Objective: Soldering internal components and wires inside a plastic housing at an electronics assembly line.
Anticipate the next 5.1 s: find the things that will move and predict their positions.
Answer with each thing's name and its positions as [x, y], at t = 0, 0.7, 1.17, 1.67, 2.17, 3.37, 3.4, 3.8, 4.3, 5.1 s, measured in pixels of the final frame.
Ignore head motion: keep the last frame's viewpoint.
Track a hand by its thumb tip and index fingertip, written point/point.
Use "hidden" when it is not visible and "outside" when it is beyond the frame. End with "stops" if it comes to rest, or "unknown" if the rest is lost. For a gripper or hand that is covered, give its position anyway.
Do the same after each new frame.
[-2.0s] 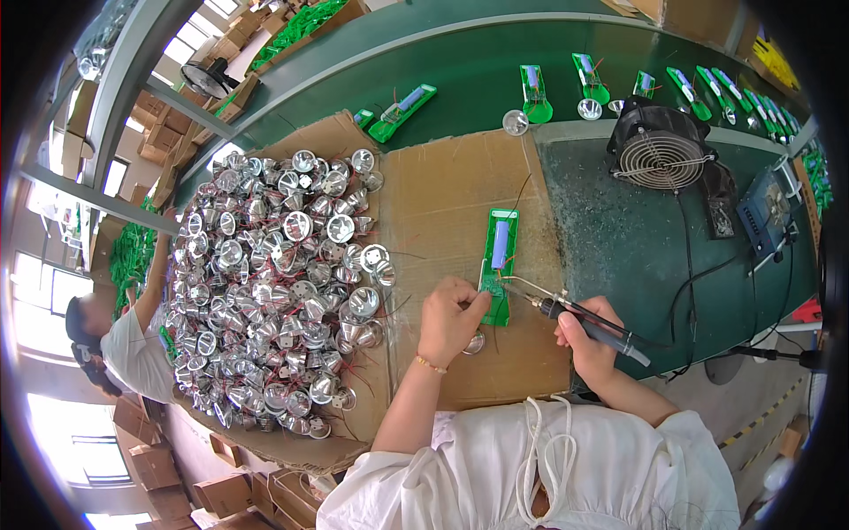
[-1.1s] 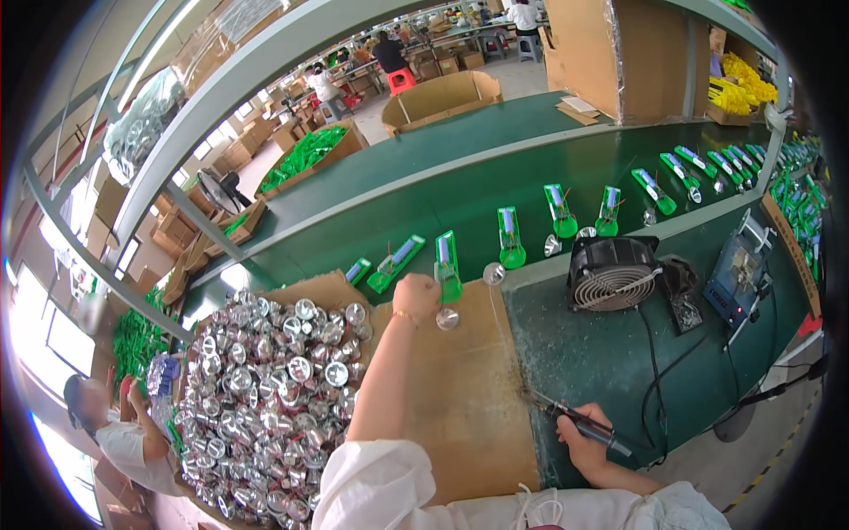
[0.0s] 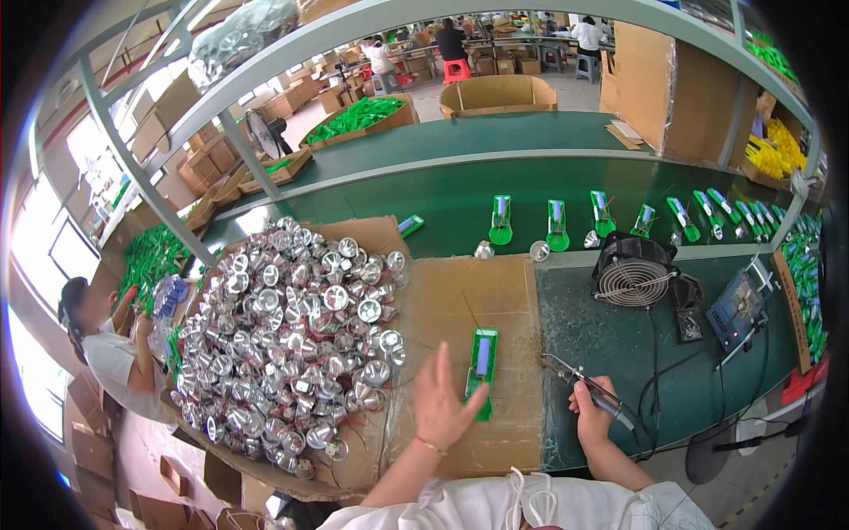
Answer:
soldering iron: [592, 390] [603, 408] [592, 415] [577, 419] [557, 421] [572, 418] [573, 418] [582, 421] [583, 425] [574, 422]
silver reflector cup with wires: hidden [385, 372] hidden hidden hidden [456, 428] [456, 428] [456, 428] [456, 428] [427, 387]
silver reflector cup with wires: hidden hidden hidden hidden hidden [433, 438] [434, 437] [380, 421] [372, 409] [372, 409]
left hand: [480, 386]/[442, 343] [412, 390]/[409, 385] [439, 380]/[432, 384] [470, 392]/[464, 395] [469, 395]/[462, 399] [440, 414]/[420, 386] [438, 413]/[417, 386] [398, 410]/[377, 388] [444, 417]/[444, 408] [422, 382]/[424, 377]
right hand: [578, 382]/[584, 384] [592, 397]/[594, 402] [577, 405]/[581, 410] [559, 415]/[569, 410] [533, 416]/[542, 415] [555, 410]/[562, 411] [556, 409]/[563, 410] [563, 411]/[570, 413] [564, 416]/[570, 416] [554, 414]/[561, 415]

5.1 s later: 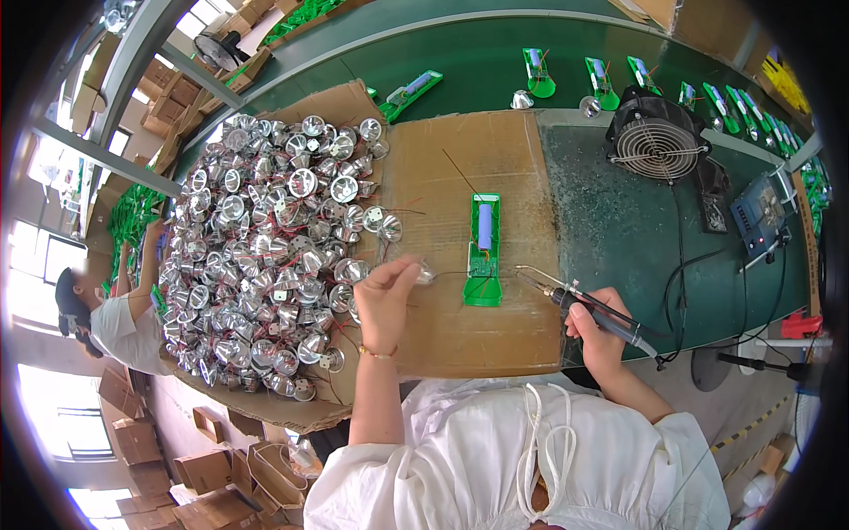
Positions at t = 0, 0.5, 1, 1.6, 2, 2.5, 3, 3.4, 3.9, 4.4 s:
soldering iron: [597, 313] [581, 314] [579, 312] [608, 303] [619, 289] [615, 296] [621, 286] [622, 281] [623, 295] [611, 307]
green plastic housing with battery: [484, 249] [484, 249] [484, 249] [484, 249] [502, 159] [535, 68] stops
green plastic housing with battery: [410, 95] [410, 95] [410, 95] [410, 95] [410, 95] [442, 82] [497, 190] [500, 239] stops
silver reflector cup with wires: [422, 273] [489, 327] [490, 327] [496, 327] [504, 224] [523, 98] stops
left hand: [416, 267]/[417, 261] [478, 284]/[472, 288] [484, 289]/[475, 292] [476, 286]/[473, 287] [487, 194]/[479, 199] [448, 89]/[440, 66] [492, 219]/[481, 173] [411, 283]/[393, 260] [404, 296]/[405, 280] [406, 302]/[407, 288]
right hand: [575, 302]/[582, 303] [554, 306]/[564, 303] [550, 302]/[561, 304] [586, 291]/[594, 294] [599, 281]/[607, 284] [596, 284]/[605, 285] [603, 272]/[609, 275] [605, 267]/[611, 269] [608, 282]/[612, 285] [593, 295]/[600, 294]

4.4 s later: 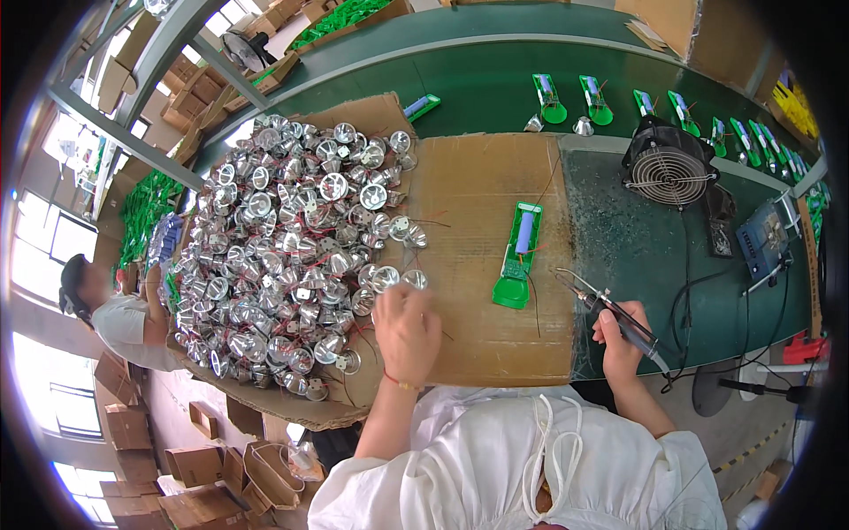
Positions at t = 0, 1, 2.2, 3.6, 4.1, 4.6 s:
soldering iron: [621, 322] [611, 323] [605, 316] [595, 322] [604, 320] [594, 315]
left hand: [427, 307]/[429, 294] [490, 290]/[486, 293] [501, 279]/[493, 285] [500, 291]/[494, 288] [498, 291]/[492, 292] [506, 293]/[508, 274]
right hand: [605, 309]/[611, 309] [586, 311]/[596, 310] [586, 302]/[593, 304] [569, 309]/[579, 312] [583, 306]/[589, 309] [567, 302]/[574, 305]

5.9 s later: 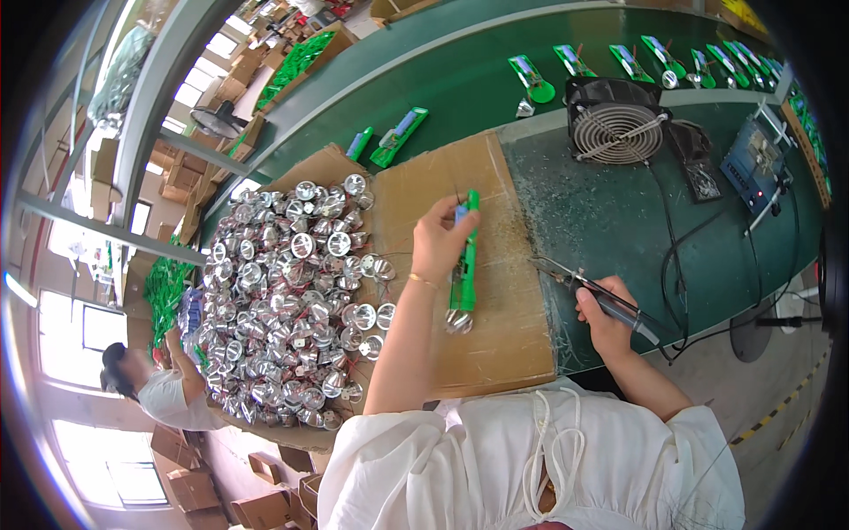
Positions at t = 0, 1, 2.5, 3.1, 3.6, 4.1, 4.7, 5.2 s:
soldering iron: [604, 299] [614, 296] [613, 322] [611, 297] [619, 294] [617, 294] [610, 303] [558, 307]
green plastic housing with battery: [466, 252] [389, 246] [492, 96] stops
green plastic housing with battery: [399, 136] [399, 136] [399, 136] [472, 248] [473, 256] stops
silver reflector cup with wires: [458, 321] [444, 313] [467, 125] stops
left hand: [474, 211]/[467, 198] [338, 207]/[377, 175] [466, 98]/[439, 73] [479, 255]/[452, 226] [402, 271]/[402, 272] [420, 284]/[421, 274] [448, 288]/[445, 287] [456, 287]/[452, 289]
right hand: [581, 289]/[588, 289] [588, 285]/[595, 286] [584, 312]/[599, 308] [588, 286]/[596, 288] [591, 278]/[599, 281] [592, 279]/[598, 281] [587, 289]/[595, 290] [529, 299]/[542, 297]

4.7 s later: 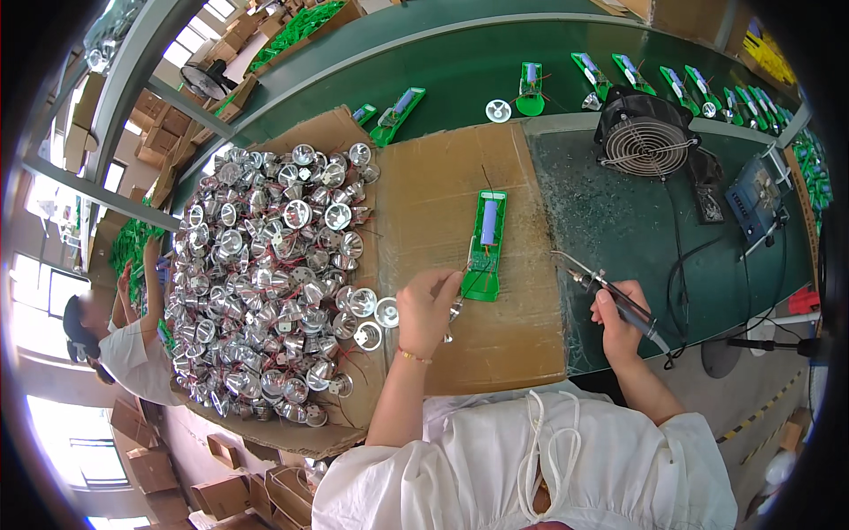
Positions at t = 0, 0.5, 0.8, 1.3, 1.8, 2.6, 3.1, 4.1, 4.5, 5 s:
soldering iron: [621, 306] [574, 305] [571, 307] [574, 300] [570, 296] [565, 294] [596, 300] [604, 304] [577, 298] [573, 296]
silver reflector cup with wires: [451, 315] [450, 303] [450, 295] [449, 282] [450, 280] [457, 282] hidden hidden [468, 317] [465, 315]
left hand: [456, 276]/[452, 275] [465, 276]/[459, 278] [467, 275]/[461, 280] [468, 273]/[461, 278] [468, 273]/[463, 278] [467, 273]/[461, 278] [468, 273]/[461, 277] [478, 293]/[470, 291] [474, 284]/[466, 288] [474, 284]/[467, 288]
right hand: [601, 290]/[606, 292] [545, 295]/[557, 294] [542, 298]/[555, 298] [545, 291]/[556, 290] [540, 285]/[551, 289] [538, 284]/[547, 289] [575, 284]/[579, 290] [583, 292]/[588, 294] [547, 290]/[558, 289] [545, 287]/[554, 288]

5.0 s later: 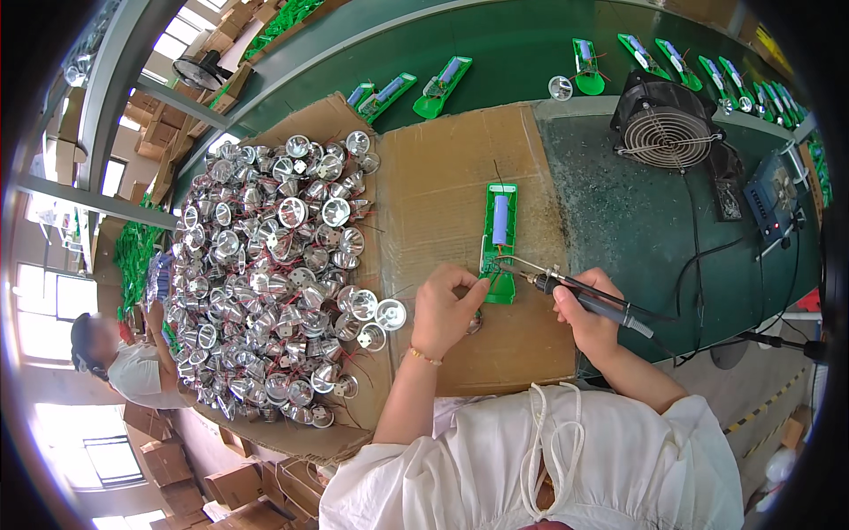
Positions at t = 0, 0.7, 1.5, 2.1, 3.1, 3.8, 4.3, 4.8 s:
soldering iron: [588, 298] [609, 303] [637, 300] [634, 295] [632, 320] [605, 335] [606, 331] [605, 323]
green plastic housing with battery: [499, 242] [499, 242] [538, 132] [544, 62] stops
green plastic housing with battery: [442, 86] [442, 86] [442, 86] [467, 116] [510, 268] stops
silver reflector cup with wires: [474, 322] [475, 324] [530, 200] [528, 95] stops
left hand: [483, 282]/[476, 285] [483, 280]/[474, 285] [508, 169]/[499, 178] [474, 131]/[456, 98] [454, 291]/[450, 291] [499, 303]/[494, 310] stops
right hand: [558, 289]/[568, 288] [584, 288]/[592, 289] [615, 287]/[623, 289] [614, 285]/[623, 286] [612, 309]/[620, 308] [576, 326]/[588, 325] [577, 320]/[587, 320] [574, 312]/[584, 316]

